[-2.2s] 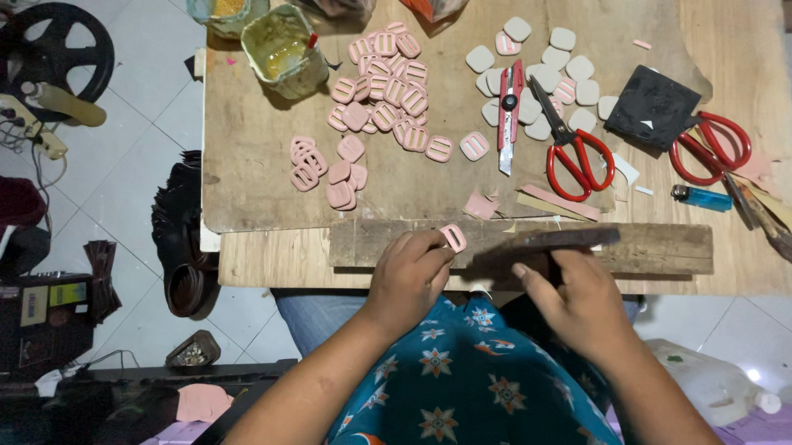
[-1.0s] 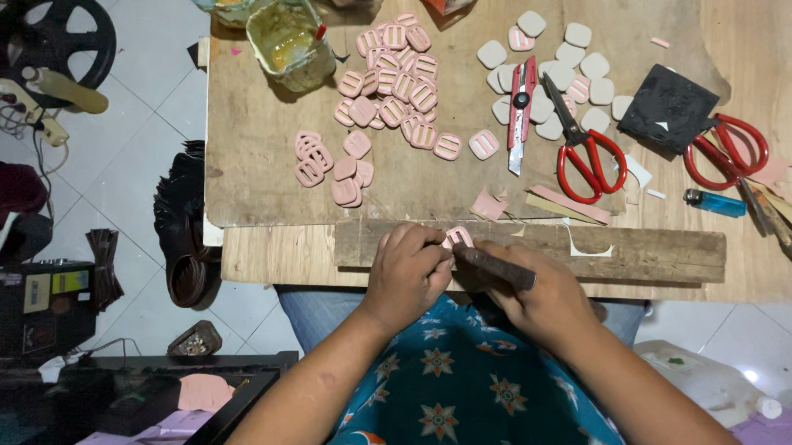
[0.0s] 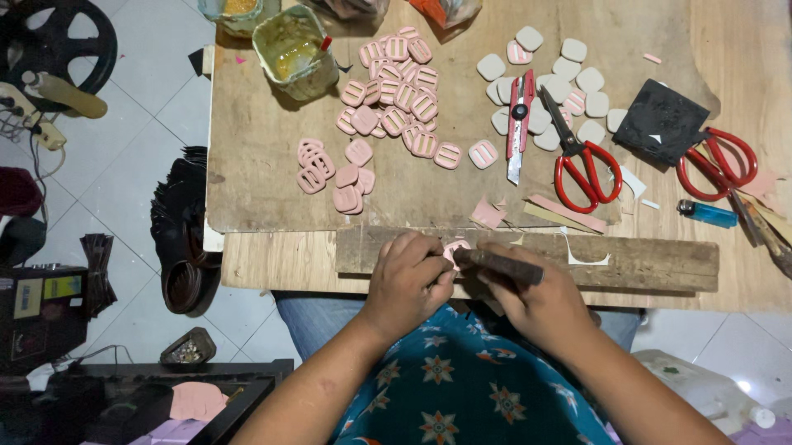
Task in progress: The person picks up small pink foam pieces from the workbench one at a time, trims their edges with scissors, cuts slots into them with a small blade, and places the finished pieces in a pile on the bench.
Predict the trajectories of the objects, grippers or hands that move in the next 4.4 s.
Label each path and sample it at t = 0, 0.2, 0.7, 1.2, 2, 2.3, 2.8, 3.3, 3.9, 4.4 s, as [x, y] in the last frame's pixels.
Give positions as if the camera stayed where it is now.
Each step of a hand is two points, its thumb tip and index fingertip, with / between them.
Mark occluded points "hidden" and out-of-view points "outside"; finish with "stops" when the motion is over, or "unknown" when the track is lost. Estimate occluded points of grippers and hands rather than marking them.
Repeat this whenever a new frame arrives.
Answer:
hammer with dark metal head: [501, 266] [493, 264] [503, 257] [509, 240] [509, 239] [507, 237] [507, 246] [523, 307] [533, 325] [539, 301]
pink slotted buckle piece: [457, 252] [456, 249] [456, 254] [449, 236] hidden hidden [319, 179] stops
pink slotted buckle piece: [346, 198] [346, 198] [346, 198] [346, 198] hidden hidden [408, 218] [459, 249] [479, 278] [456, 250]
left hand: [449, 274]/[446, 269] [449, 277]/[447, 269] [459, 277]/[448, 266] [437, 238]/[439, 229] [354, 178]/[347, 170] [352, 167]/[350, 156] [402, 220]/[395, 182] [445, 250]/[449, 244] [459, 271]/[463, 273] [443, 258]/[440, 254]
right hand: [485, 282]/[480, 250] [475, 277]/[471, 244] [499, 273]/[486, 233] [511, 254]/[517, 222] [511, 253]/[519, 223] [509, 254]/[519, 224] [514, 267]/[526, 242] [497, 308]/[505, 287] [485, 325]/[503, 301] [500, 287]/[529, 272]

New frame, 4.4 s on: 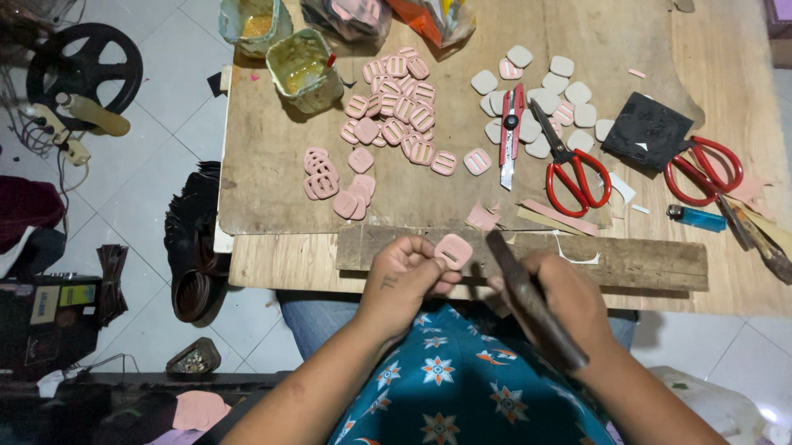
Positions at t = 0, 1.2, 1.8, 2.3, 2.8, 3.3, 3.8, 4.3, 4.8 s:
hammer with dark metal head: [532, 300] [529, 329] [529, 264] [504, 265] [492, 269] [527, 268] [507, 255] [558, 259] [513, 310]
pink slotted buckle piece: [453, 252] [476, 281] [457, 249] [455, 247] [457, 248] [458, 250] [455, 252] [448, 233] [458, 248]
left hand: [441, 261]/[438, 258] [460, 278]/[463, 277] [455, 276]/[460, 263] [448, 270]/[450, 260] [442, 272]/[443, 244] [459, 269]/[455, 235] [458, 268]/[450, 233] [433, 235]/[443, 225] [450, 248]/[462, 231]
right hand: [494, 287]/[523, 272] [476, 318]/[504, 312] [526, 276]/[542, 253] [486, 277]/[488, 259] [474, 281]/[468, 262] [508, 282]/[507, 265] [484, 261]/[483, 246] [532, 288]/[548, 252] [499, 308]/[487, 261]

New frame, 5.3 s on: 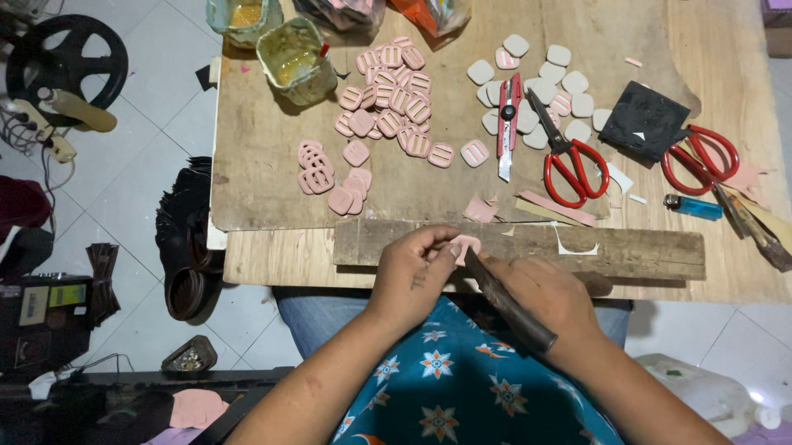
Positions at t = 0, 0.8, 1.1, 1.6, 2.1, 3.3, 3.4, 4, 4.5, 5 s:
hammer with dark metal head: [509, 302] [518, 291] [518, 298] [514, 291] [504, 309] [527, 236] [514, 237] [503, 256] [490, 260] [496, 260]
pink slotted buckle piece: [464, 248] [471, 259] [459, 256] [461, 266] [462, 253] [449, 241] [448, 240] [447, 240] [449, 241] [449, 247]
left hand: [456, 249]/[462, 238] [458, 260]/[471, 248] [450, 257]/[464, 240] [457, 268]/[465, 260] [447, 256]/[457, 242] [434, 265]/[442, 252] [438, 265]/[440, 252] [439, 263]/[439, 253] [439, 263]/[440, 254] [450, 270]/[442, 263]
right hand: [496, 297]/[484, 257] [488, 297]/[481, 265] [493, 298]/[489, 271] [483, 292]/[485, 273] [490, 302]/[478, 275] [507, 266]/[525, 261] [496, 262]/[504, 247] [498, 277]/[486, 239] [494, 287]/[478, 251] [492, 282]/[483, 244]

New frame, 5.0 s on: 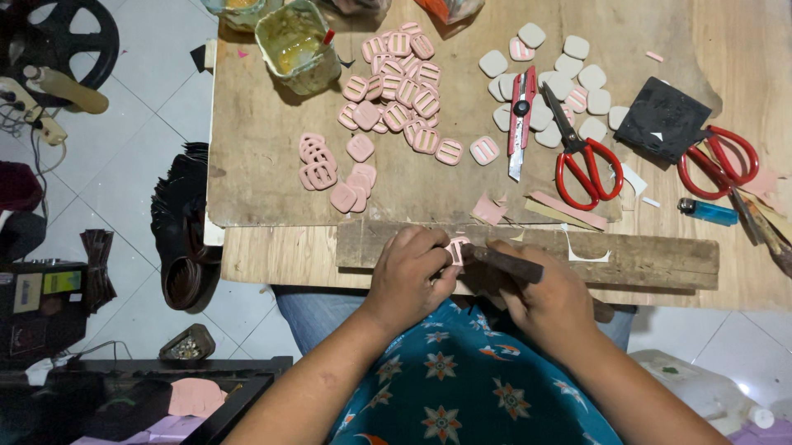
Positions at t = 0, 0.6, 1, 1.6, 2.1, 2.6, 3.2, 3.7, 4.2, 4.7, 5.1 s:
hammer with dark metal head: [502, 262] [493, 257] [481, 249] [496, 241] [496, 240] [494, 239] [523, 279] [494, 308] [504, 316] [534, 275] [524, 309]
pink slotted buckle piece: [457, 250] [456, 246] [450, 252] [368, 180] [323, 167] [321, 174] [319, 182] stops
pink slotted buckle piece: [343, 197] [343, 197] [343, 197] [343, 197] [343, 197] [345, 201] [434, 233] [452, 246] [455, 267] [483, 267] [461, 254]
left hand: [455, 271]/[447, 264] [453, 272]/[448, 264] [453, 273]/[446, 261] [359, 188]/[360, 174] [322, 160]/[321, 152] [346, 197]/[334, 193] [422, 234]/[427, 220] [446, 253]/[452, 246] [442, 264]/[450, 250] [471, 276]/[473, 257] [453, 256]/[455, 248]
right hand: [497, 283]/[490, 246] [483, 275]/[476, 242] [478, 267]/[468, 229] [502, 249]/[502, 215] [502, 245]/[502, 215] [501, 248]/[508, 219] [506, 297]/[503, 272] [483, 309]/[479, 271] [491, 312]/[488, 292] [496, 278]/[512, 268] [480, 307]/[505, 293]

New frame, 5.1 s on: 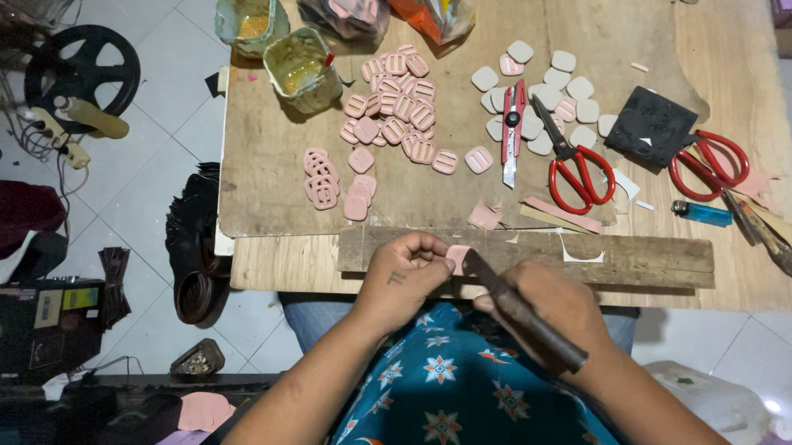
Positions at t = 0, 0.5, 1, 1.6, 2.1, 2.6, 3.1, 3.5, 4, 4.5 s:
hammer with dark metal head: [522, 311] [525, 328] [524, 291] [497, 275] [498, 266] [503, 257] [512, 252] [520, 305] [527, 289] [505, 307]
pink slotted buckle piece: [458, 258] [477, 282] [457, 252] [457, 245] [457, 251] [453, 255] [449, 234] [457, 247] [469, 259] [461, 247]
left hand: [452, 262]/[454, 254] [459, 285]/[459, 284] [454, 270]/[454, 264] [448, 268]/[450, 259] [458, 277]/[447, 231] [462, 271]/[450, 223] [443, 244]/[443, 228] [446, 248]/[454, 232] [456, 262]/[470, 250] [448, 249]/[458, 238]
right hand: [479, 310]/[504, 297] [472, 315]/[500, 311] [501, 291]/[530, 288] [489, 294]/[482, 262] [482, 285]/[475, 259] [485, 271]/[484, 246] [526, 278]/[533, 244] [503, 304]/[493, 258] [497, 300]/[487, 260] [492, 311]/[478, 260]

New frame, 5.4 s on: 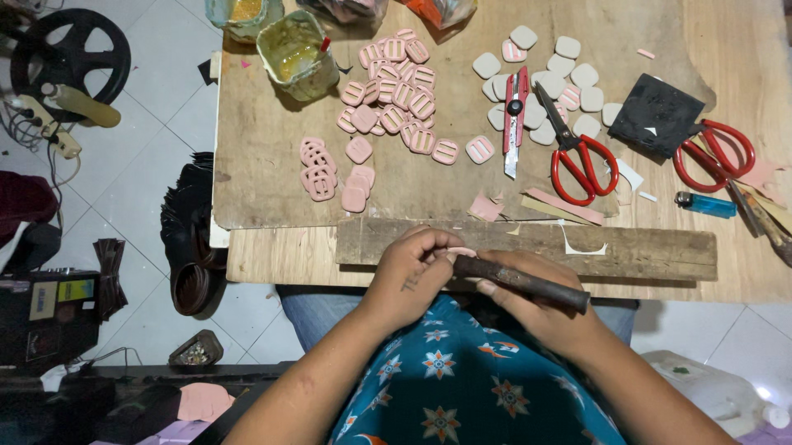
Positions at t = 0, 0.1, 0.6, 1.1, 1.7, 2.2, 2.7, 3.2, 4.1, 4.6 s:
hammer with dark metal head: [520, 282] [519, 282] [498, 309] [508, 295] [504, 318] [535, 241] [495, 266] [484, 269] [484, 251] [474, 248]
pink slotted buckle piece: [460, 252] [461, 255] [459, 261] [453, 265] [448, 255] [449, 242] [450, 241] [451, 240] [447, 247] [444, 251]
left hand: [447, 259]/[460, 250] [448, 260]/[460, 252] [443, 267]/[456, 253] [435, 267]/[454, 256] [445, 258]/[449, 243] [445, 268]/[446, 255] [443, 264]/[442, 255] [442, 265]/[439, 253] [450, 270]/[445, 260] [448, 272]/[442, 262]
right hand: [484, 288]/[483, 262] [483, 288]/[482, 264] [478, 311]/[470, 272] [469, 300]/[476, 274] [481, 316]/[485, 296] [514, 264]/[518, 246] [495, 288]/[480, 247] [487, 290]/[467, 250] [477, 268]/[468, 232] [465, 267]/[457, 236]

